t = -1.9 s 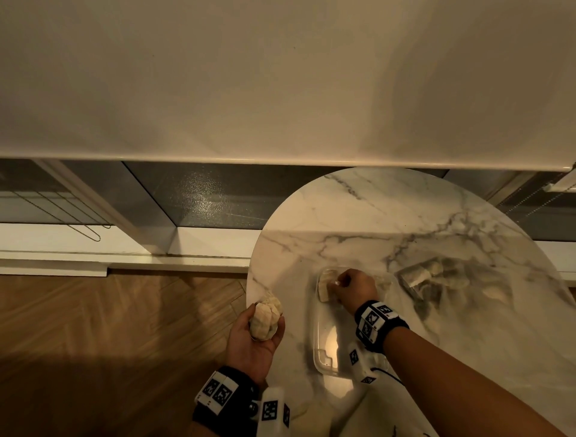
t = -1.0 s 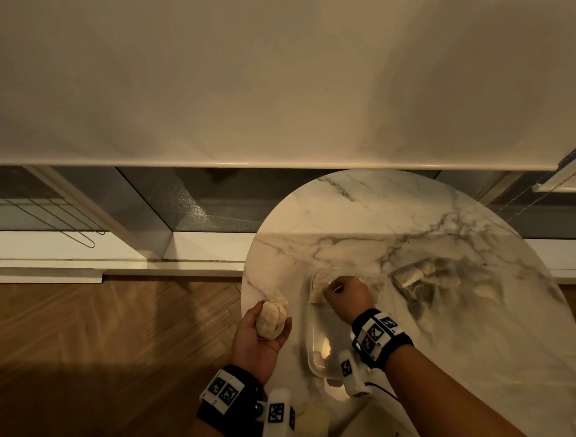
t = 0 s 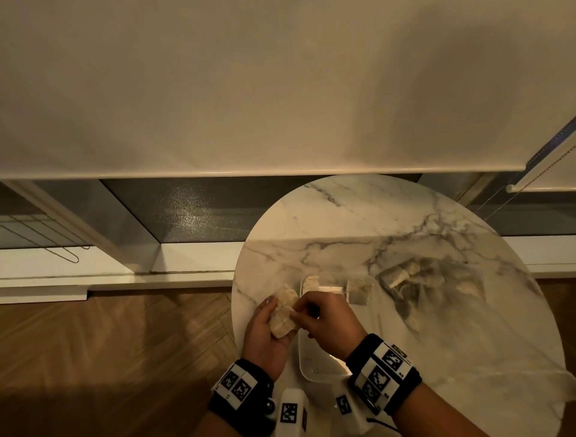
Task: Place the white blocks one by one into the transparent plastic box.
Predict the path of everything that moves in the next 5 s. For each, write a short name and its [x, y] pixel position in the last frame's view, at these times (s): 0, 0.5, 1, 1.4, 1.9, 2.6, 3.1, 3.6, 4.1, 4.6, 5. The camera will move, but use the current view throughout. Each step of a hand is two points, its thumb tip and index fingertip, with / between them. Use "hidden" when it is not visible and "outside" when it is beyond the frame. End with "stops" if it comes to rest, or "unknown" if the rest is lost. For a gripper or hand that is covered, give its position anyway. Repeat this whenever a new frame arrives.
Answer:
bunch of white blocks: [284, 314] [284, 320] [277, 309] [271, 309] [266, 313] [259, 316] [252, 318] [255, 319] [260, 317] [274, 317] [278, 317]
white block: hidden [291, 310] [303, 299] [314, 290] [325, 279] [322, 334] [309, 306] [310, 303] [311, 302] hidden hidden
left hand: [274, 300]/[285, 296] [280, 298]/[291, 295] [283, 306]/[280, 295] [276, 306]/[272, 295] [273, 310]/[267, 301] [264, 313]/[259, 306] [257, 315]/[252, 306] [259, 316]/[254, 307] [263, 315]/[259, 305] [272, 310]/[274, 302] [282, 312]/[280, 301]
right hand: [290, 313]/[293, 314] [292, 306]/[297, 296] [313, 296]/[311, 286] [326, 289]/[322, 279] [338, 278]/[337, 268] [329, 324]/[322, 325] [311, 293]/[307, 292] [317, 297]/[323, 288] [315, 302]/[319, 289] [281, 310]/[293, 320] [286, 314]/[299, 319]

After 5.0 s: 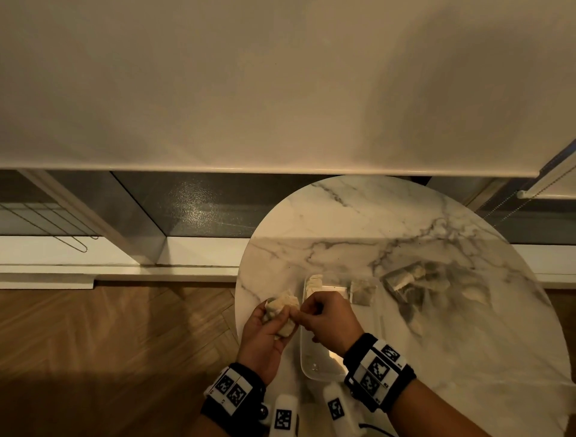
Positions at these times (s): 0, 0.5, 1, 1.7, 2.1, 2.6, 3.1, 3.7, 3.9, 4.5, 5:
bunch of white blocks: [281, 314] [275, 318] [268, 314] [264, 314] [267, 314] [268, 315] [268, 315] [270, 316] [271, 315] [284, 317] [281, 327]
white block: [286, 308] [287, 310] [320, 302] [312, 306] [312, 306] [313, 306] [313, 305] [312, 304] [312, 304] hidden hidden
left hand: [285, 309]/[283, 298] [269, 303]/[277, 298] [262, 302]/[270, 298] [258, 304]/[264, 301] [259, 303]/[266, 300] [261, 303]/[268, 301] [259, 304]/[265, 303] [262, 305]/[268, 303] [264, 303]/[271, 301] [281, 303]/[286, 297] [276, 306]/[283, 302]
right hand: [290, 311]/[302, 317] [300, 309]/[301, 308] [334, 303]/[333, 302] [321, 301]/[319, 300] [320, 299]/[321, 296] [310, 318]/[322, 300] [313, 308]/[320, 298] [316, 304]/[321, 301] [318, 304]/[322, 297] [294, 300]/[298, 300] [307, 295]/[307, 298]

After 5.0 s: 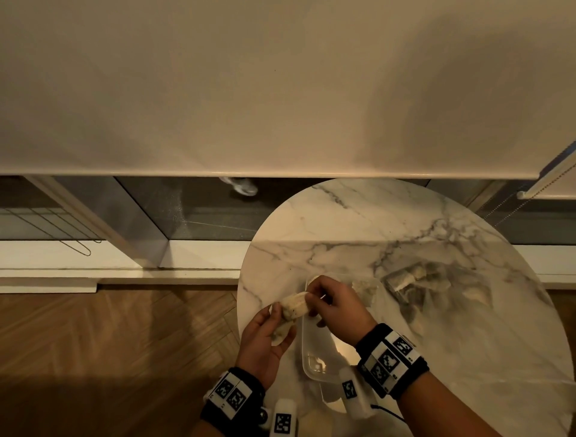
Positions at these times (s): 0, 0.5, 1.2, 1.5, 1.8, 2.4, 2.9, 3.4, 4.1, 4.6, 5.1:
bunch of white blocks: [283, 328] [277, 321] [271, 319] [270, 316] [272, 314] [274, 313] [272, 317] [286, 323] [276, 317] [280, 324] [278, 325]
white block: [295, 305] [342, 311] [313, 317] [312, 311] [313, 312] [313, 311] [313, 309] hidden hidden hidden [314, 314]
white block: hidden hidden hidden hidden hidden hidden hidden [298, 310] [294, 303] [303, 312] [333, 304]
left hand: [278, 307]/[285, 303] [265, 311]/[272, 309] [261, 310]/[269, 307] [261, 307]/[268, 305] [263, 305]/[270, 304] [264, 303]/[272, 303] [260, 308]/[268, 307] [284, 306]/[289, 304] [281, 308]/[284, 300] [302, 317]/[303, 309] [274, 309]/[280, 300]
right hand: [308, 296]/[308, 299] [339, 295]/[339, 299] [323, 304]/[316, 305] [319, 298]/[313, 296] [320, 304]/[326, 296] [316, 319]/[319, 311] [319, 304]/[322, 297] [301, 312]/[303, 304] [300, 311]/[301, 298] [308, 303]/[308, 307] [343, 287]/[341, 290]

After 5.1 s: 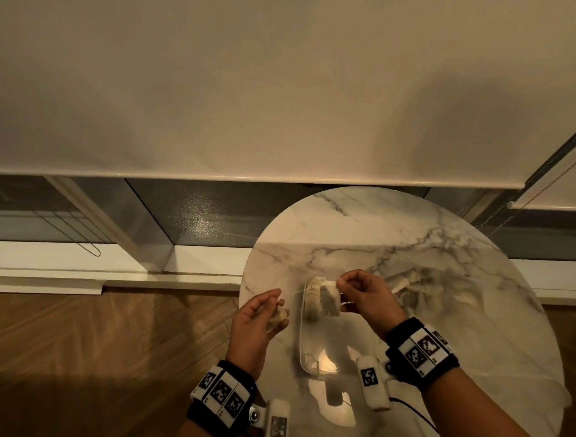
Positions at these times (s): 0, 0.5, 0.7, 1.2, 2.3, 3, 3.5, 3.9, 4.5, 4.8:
bunch of white blocks: [277, 316] [266, 307] [264, 307] [266, 306] [285, 312] hidden hidden hidden hidden hidden
white block: [329, 299] [329, 314] [335, 311] [311, 319] [311, 312] [311, 312] hidden hidden hidden hidden
white block: hidden [261, 297] [259, 298] [263, 297] [282, 299] [333, 290] [311, 327] [309, 319] [309, 319] hidden
white block: hidden [271, 314] [270, 314] [273, 313] [288, 317] [293, 326] [267, 324] [272, 328] [287, 327] [296, 314]
left hand: [274, 301]/[280, 293] [264, 298]/[263, 282] [261, 301]/[248, 282] [265, 299]/[255, 283] [283, 300]/[279, 292] [293, 316]/[287, 304] [279, 320]/[277, 315] [272, 325]/[274, 313] [294, 329]/[294, 315] [306, 326]/[297, 301]
right hand: [339, 283]/[337, 286] [336, 301]/[328, 300] [342, 301]/[336, 304] [323, 312]/[318, 307] [314, 290]/[314, 297] [330, 289]/[334, 292] [312, 321]/[314, 319] [312, 314]/[315, 310] [309, 299]/[309, 299] [299, 312]/[298, 310]

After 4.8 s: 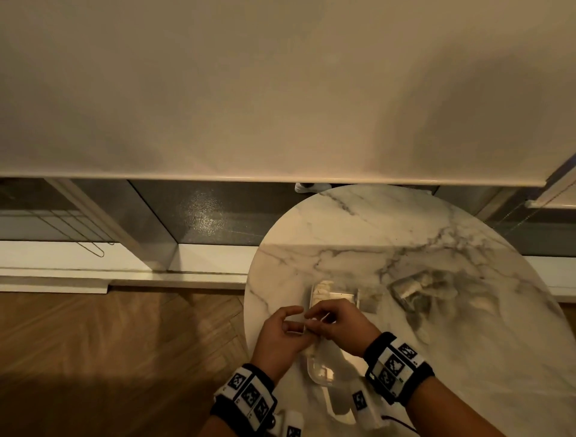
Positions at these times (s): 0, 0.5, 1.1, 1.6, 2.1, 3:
white block: [303, 324] [311, 317] [321, 335] [318, 339] [316, 334] [319, 339]
left hand: [314, 336]/[304, 309] [312, 325]/[311, 319] [306, 344]/[302, 332] [308, 348]/[308, 340] [308, 349]/[307, 340] [311, 337]/[305, 324]
right hand: [306, 321]/[305, 319] [318, 310]/[317, 307] [328, 321]/[330, 324] [322, 333]/[325, 333] [318, 325]/[327, 320] [348, 315]/[353, 319]

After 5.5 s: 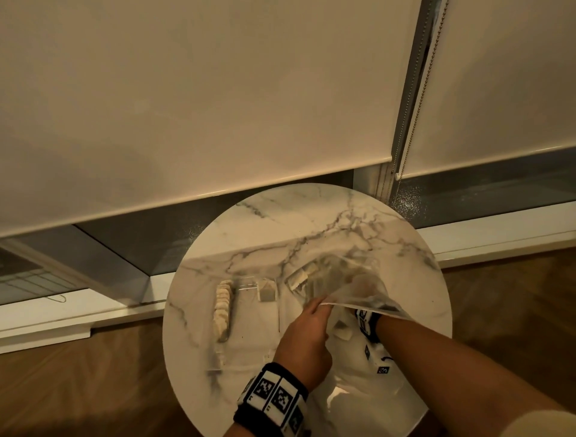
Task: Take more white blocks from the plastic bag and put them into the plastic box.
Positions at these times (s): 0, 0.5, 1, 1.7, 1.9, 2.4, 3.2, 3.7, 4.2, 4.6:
clear plastic bag of white blocks: hidden [343, 287] [335, 302] [344, 293] stops
bunch of white blocks: hidden hidden [345, 300] [249, 266] [230, 298] [198, 314] [163, 332] [151, 339] [151, 336] [147, 334]
white block: hidden hidden hidden hidden hidden hidden [174, 287] [190, 293] [215, 310] [216, 320]

